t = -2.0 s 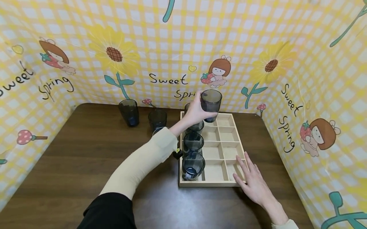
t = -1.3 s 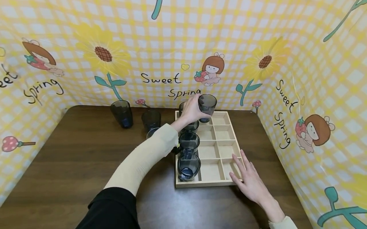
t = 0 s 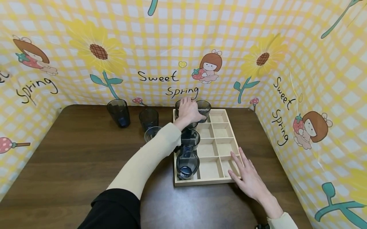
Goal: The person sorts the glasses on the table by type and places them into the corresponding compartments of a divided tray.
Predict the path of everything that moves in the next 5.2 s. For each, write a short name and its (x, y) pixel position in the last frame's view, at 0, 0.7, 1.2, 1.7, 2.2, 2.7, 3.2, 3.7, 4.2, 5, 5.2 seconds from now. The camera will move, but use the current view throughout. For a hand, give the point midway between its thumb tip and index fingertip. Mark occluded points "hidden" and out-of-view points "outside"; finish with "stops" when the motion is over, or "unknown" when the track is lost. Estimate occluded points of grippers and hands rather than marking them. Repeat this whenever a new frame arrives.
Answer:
dark smoky glass tumbler: (119, 113) (119, 113) (119, 113) (119, 113) (119, 113) (119, 113) (119, 113) (120, 109) (128, 101) (164, 99) (181, 103)
left hand: (195, 112) (195, 106) (179, 104) (146, 104) (121, 101) (112, 107) (114, 109) (116, 105) (125, 96) (161, 94) (176, 98)

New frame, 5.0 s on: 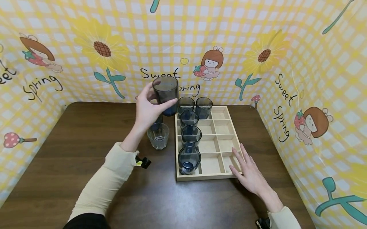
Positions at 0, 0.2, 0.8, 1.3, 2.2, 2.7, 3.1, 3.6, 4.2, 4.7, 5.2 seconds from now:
dark smoky glass tumbler: (166, 95) (182, 99) (206, 105) (209, 111) (208, 118) (207, 120) stops
left hand: (163, 91) (178, 95) (200, 100) (204, 108) (202, 117) (200, 119) (199, 120) (200, 119) (200, 120) (197, 115) (169, 108)

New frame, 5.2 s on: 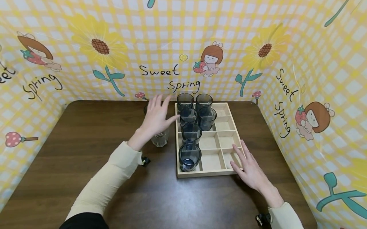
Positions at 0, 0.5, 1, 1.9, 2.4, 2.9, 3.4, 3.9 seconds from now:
dark smoky glass tumbler: (154, 113) (154, 113) (153, 113) (148, 109) (149, 101) (158, 103) (176, 108) (198, 116)
left hand: (169, 105) (151, 105) (149, 110) (144, 104) (146, 95) (153, 95) (170, 99) (193, 108)

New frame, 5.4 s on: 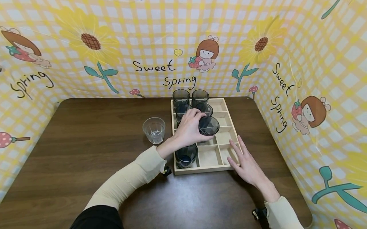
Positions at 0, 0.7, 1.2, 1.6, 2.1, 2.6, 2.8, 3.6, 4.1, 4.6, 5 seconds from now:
clear faceted glass: (154, 130) (154, 130) (154, 130) (154, 130) (154, 130) (154, 130) (154, 130) (157, 129) (162, 112) (187, 106) (205, 106)
left hand: (203, 126) (201, 129) (200, 127) (200, 126) (176, 113) (151, 116) (148, 119) (152, 124) (155, 105) (178, 97) (199, 95)

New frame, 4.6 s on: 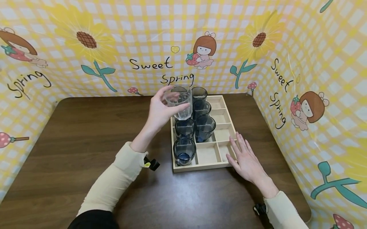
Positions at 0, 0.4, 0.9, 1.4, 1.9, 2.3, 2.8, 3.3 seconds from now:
clear faceted glass: (179, 103) (200, 103) (207, 99) (218, 92) (219, 92) (217, 95) (218, 96) hidden
left hand: (175, 94) (197, 92) (203, 90) (210, 86) (214, 85) (214, 89) (212, 91) unknown

